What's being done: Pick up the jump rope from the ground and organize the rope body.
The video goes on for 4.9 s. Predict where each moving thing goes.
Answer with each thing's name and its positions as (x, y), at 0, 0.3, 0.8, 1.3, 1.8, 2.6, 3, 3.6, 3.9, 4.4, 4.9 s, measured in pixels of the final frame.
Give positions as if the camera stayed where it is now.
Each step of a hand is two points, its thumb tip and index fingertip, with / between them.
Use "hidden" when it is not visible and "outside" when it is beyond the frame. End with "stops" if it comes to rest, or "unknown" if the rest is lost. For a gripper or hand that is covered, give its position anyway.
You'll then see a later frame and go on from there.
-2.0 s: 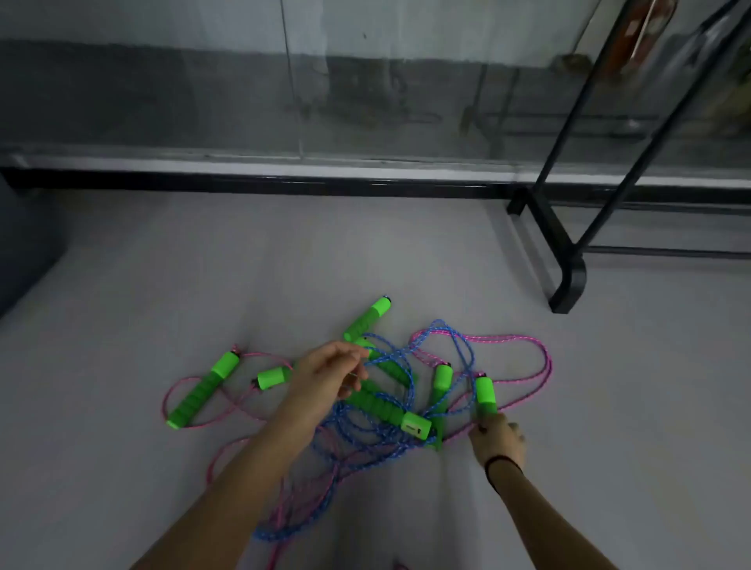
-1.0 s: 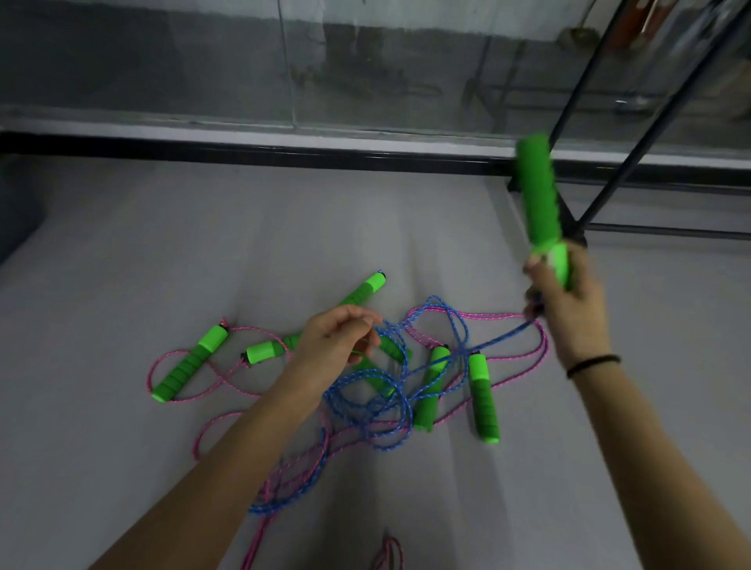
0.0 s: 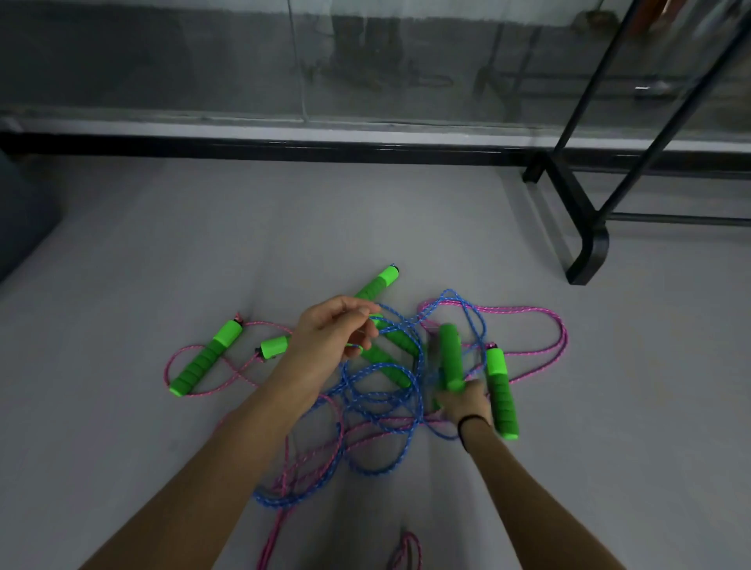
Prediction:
pink jump rope with green handles: (487, 376) (489, 249) (462, 277) (363, 311) (334, 333) (469, 361) (476, 373) hidden hidden hidden hidden
blue jump rope with green handles: (428, 382) (519, 303) (539, 306) (500, 377) (449, 405) (402, 409) stops
left hand: (366, 311)/(383, 312) (373, 299)/(389, 299) (395, 263)/(437, 293) (373, 303)/(378, 285) (324, 349)/(327, 344) (295, 410)/(292, 411) (307, 414)/(312, 420) unknown
right hand: (436, 389)/(461, 389) (508, 280)/(521, 259) (491, 239)/(511, 235) (478, 311)/(486, 312) (464, 403)/(477, 396) (491, 406)/(512, 401) (470, 415)/(491, 413) unknown

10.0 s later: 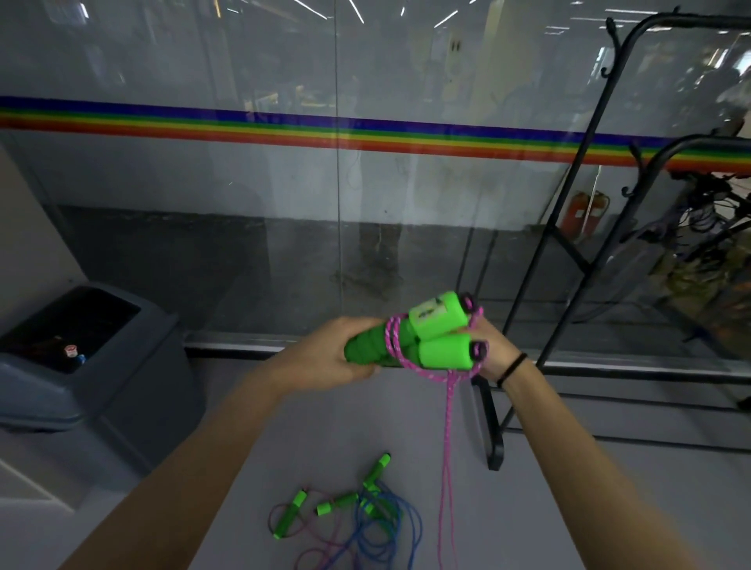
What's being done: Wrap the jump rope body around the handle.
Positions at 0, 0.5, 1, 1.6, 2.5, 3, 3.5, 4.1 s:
pink jump rope with green handles: (413, 338) (392, 330) (399, 301) (414, 372) (407, 392) (374, 302) (409, 393) (378, 304)
left hand: (377, 369)/(399, 351) (361, 354)/(362, 346) (386, 349)/(386, 326) (370, 366)/(384, 367) (378, 386)/(376, 379) (370, 335)/(353, 334) (394, 397)/(383, 388) (377, 335)/(355, 326)
right hand: (420, 343)/(417, 334) (412, 357)/(422, 370) (402, 319)/(409, 330) (406, 349)/(411, 337) (394, 336)/(397, 330) (403, 350)/(409, 376) (418, 323)/(420, 319) (403, 343)/(414, 360)

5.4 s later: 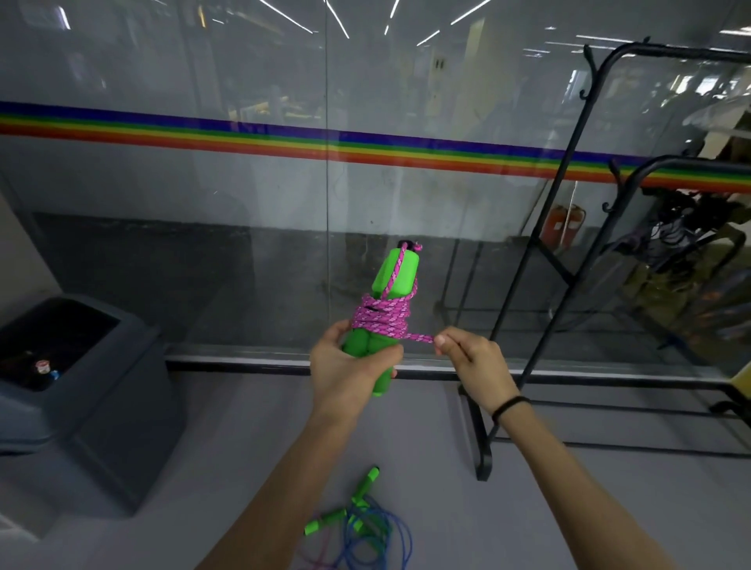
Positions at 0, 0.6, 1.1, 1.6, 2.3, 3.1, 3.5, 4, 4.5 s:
pink jump rope with green handles: (383, 315) (397, 299) (402, 300) (405, 308) (397, 319) (385, 344) (379, 341) (394, 357) (392, 367)
left hand: (397, 353)/(376, 331) (433, 341)/(392, 300) (423, 345)/(383, 284) (415, 358)/(368, 280) (388, 364)/(364, 292) (382, 381)/(358, 319) (391, 367)/(368, 329) (398, 381)/(378, 327) (401, 390)/(377, 339)
right hand: (438, 334)/(442, 357) (421, 326)/(416, 316) (422, 322)/(422, 310) (426, 325)/(420, 322) (404, 343)/(418, 340) (399, 365)/(408, 363) (394, 354)/(393, 348) (407, 363)/(411, 360) (405, 364)/(403, 366)

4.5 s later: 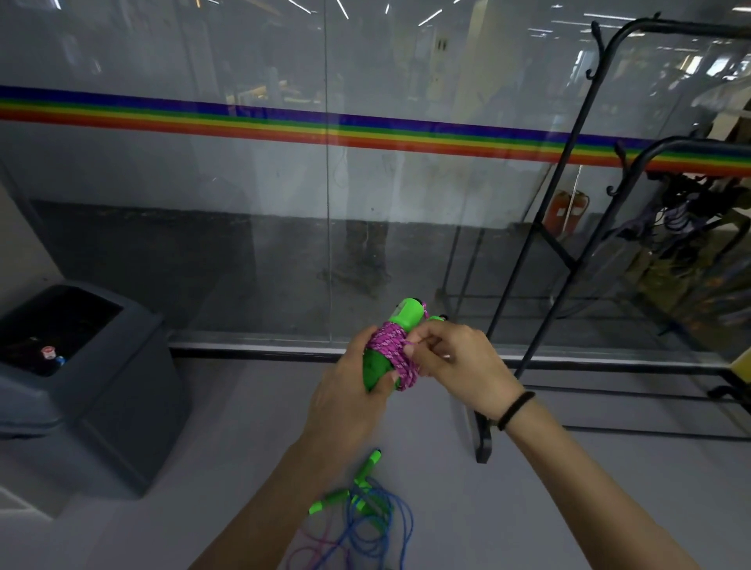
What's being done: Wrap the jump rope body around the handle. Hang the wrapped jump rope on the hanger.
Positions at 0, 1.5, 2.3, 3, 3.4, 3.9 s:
pink jump rope with green handles: (394, 348) (395, 426) (548, 228) (587, 205) (598, 215) (591, 229)
left hand: (403, 371)/(379, 322) (425, 410)/(426, 377) (552, 213)/(556, 210) (597, 201)/(603, 193) (562, 210)/(568, 210) (405, 295)/(413, 288)
right hand: (407, 347)/(405, 348) (430, 340)/(430, 340) (567, 214)/(572, 205) (621, 191)/(621, 189) (608, 207)/(606, 207) (518, 297)/(517, 295)

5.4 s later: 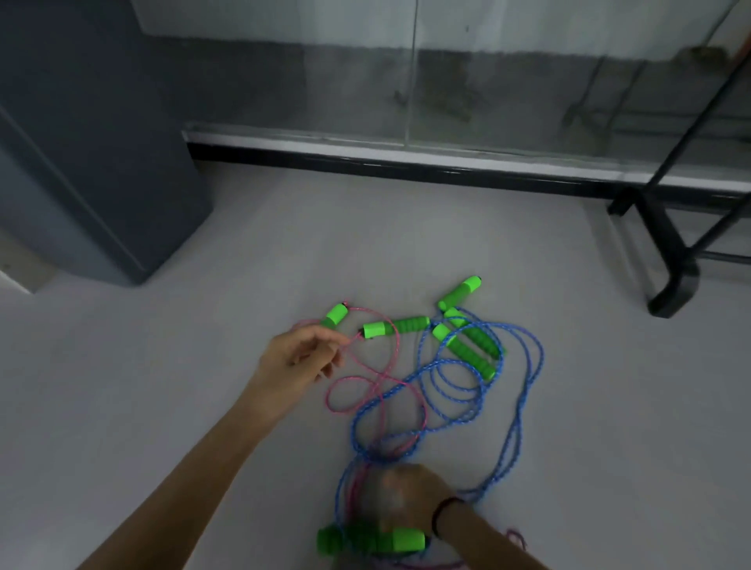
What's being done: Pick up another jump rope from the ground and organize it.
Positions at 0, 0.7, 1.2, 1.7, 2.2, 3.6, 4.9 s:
blue jump rope with green handles: (417, 482) (430, 430) (327, 366) (314, 379) (322, 408) (375, 394) (371, 372)
second blue jump rope with green handles: (458, 347) (458, 347) (460, 349) (460, 357) (441, 372) stops
left hand: (330, 343)/(347, 345) (466, 437)/(470, 402) (329, 335)/(333, 341) (322, 344)/(328, 350) (344, 353)/(344, 357) (375, 375)/(366, 380) (383, 362)/(392, 346)
right hand: (386, 508)/(390, 494) (483, 430)/(449, 400) (466, 384)/(487, 379) (464, 391)/(484, 374) (448, 340)/(464, 332) (490, 288)/(486, 291) (470, 334)/(475, 332)

